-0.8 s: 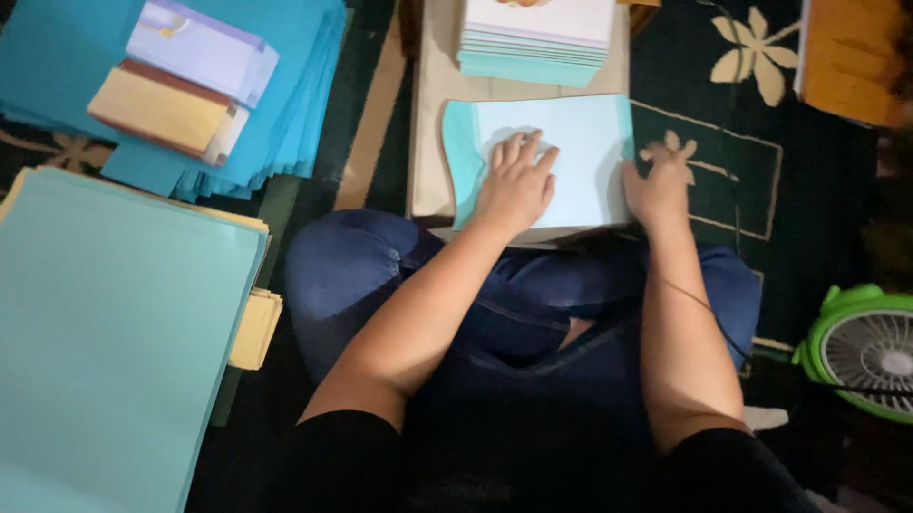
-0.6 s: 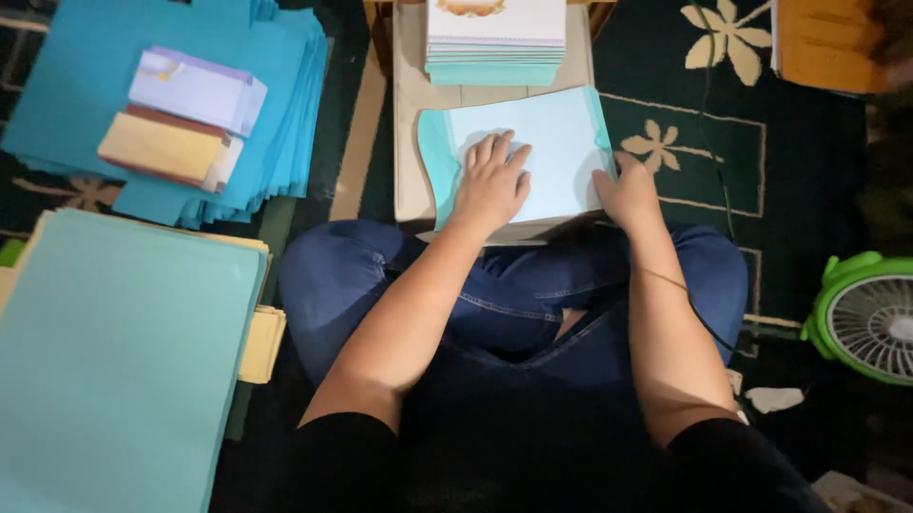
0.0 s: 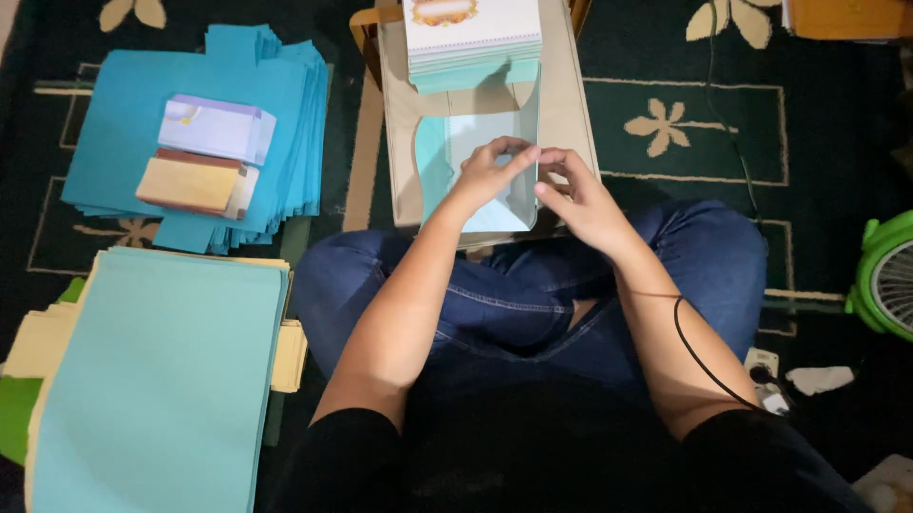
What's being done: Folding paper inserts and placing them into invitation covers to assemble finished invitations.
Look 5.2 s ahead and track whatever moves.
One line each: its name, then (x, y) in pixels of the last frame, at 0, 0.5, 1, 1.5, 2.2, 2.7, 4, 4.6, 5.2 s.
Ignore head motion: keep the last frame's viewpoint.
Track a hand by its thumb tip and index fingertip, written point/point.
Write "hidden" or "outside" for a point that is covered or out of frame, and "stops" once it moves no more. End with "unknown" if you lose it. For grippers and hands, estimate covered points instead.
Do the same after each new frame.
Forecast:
teal and white invitation card: (502, 164) (494, 157) (480, 171) (478, 173) (482, 176) (483, 173) (487, 157) (485, 168) (494, 172)
left hand: (542, 146)/(532, 148) (498, 161)/(492, 137) (493, 161)/(484, 133) (484, 158)/(482, 131) (486, 159)/(478, 125) (492, 203)/(526, 149) (465, 147)/(440, 118) (510, 171)/(504, 138) (501, 167)/(497, 142)
right hand: (538, 187)/(539, 158) (587, 179)/(592, 146) (543, 192)/(535, 163) (506, 153)/(497, 120) (498, 160)/(499, 120) (602, 124)/(599, 104) (526, 179)/(542, 132) (525, 165)/(502, 133) (545, 198)/(524, 168)

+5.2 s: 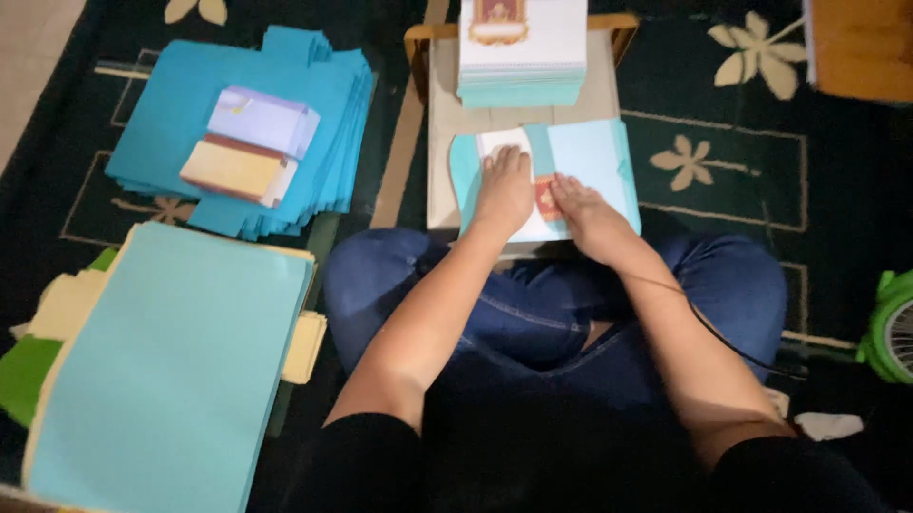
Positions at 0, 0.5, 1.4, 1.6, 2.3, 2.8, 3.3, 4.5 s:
teal and white invitation card: (524, 182) (532, 177) (524, 175) (523, 174) (517, 179) (527, 180) (514, 170) (514, 51)
left hand: (529, 179)/(528, 155) (537, 182)/(559, 184) (533, 179)/(544, 180) (539, 173)/(542, 176) (529, 173)/(525, 143) (534, 185)/(523, 148) (512, 204)/(539, 198) (509, 168)/(518, 166)
right hand: (570, 212)/(553, 182) (595, 176)/(590, 163) (574, 187)/(565, 174) (587, 181)/(584, 166) (535, 169)/(525, 137) (544, 192)/(551, 155) (591, 154)/(573, 140) (572, 19)/(582, 9)

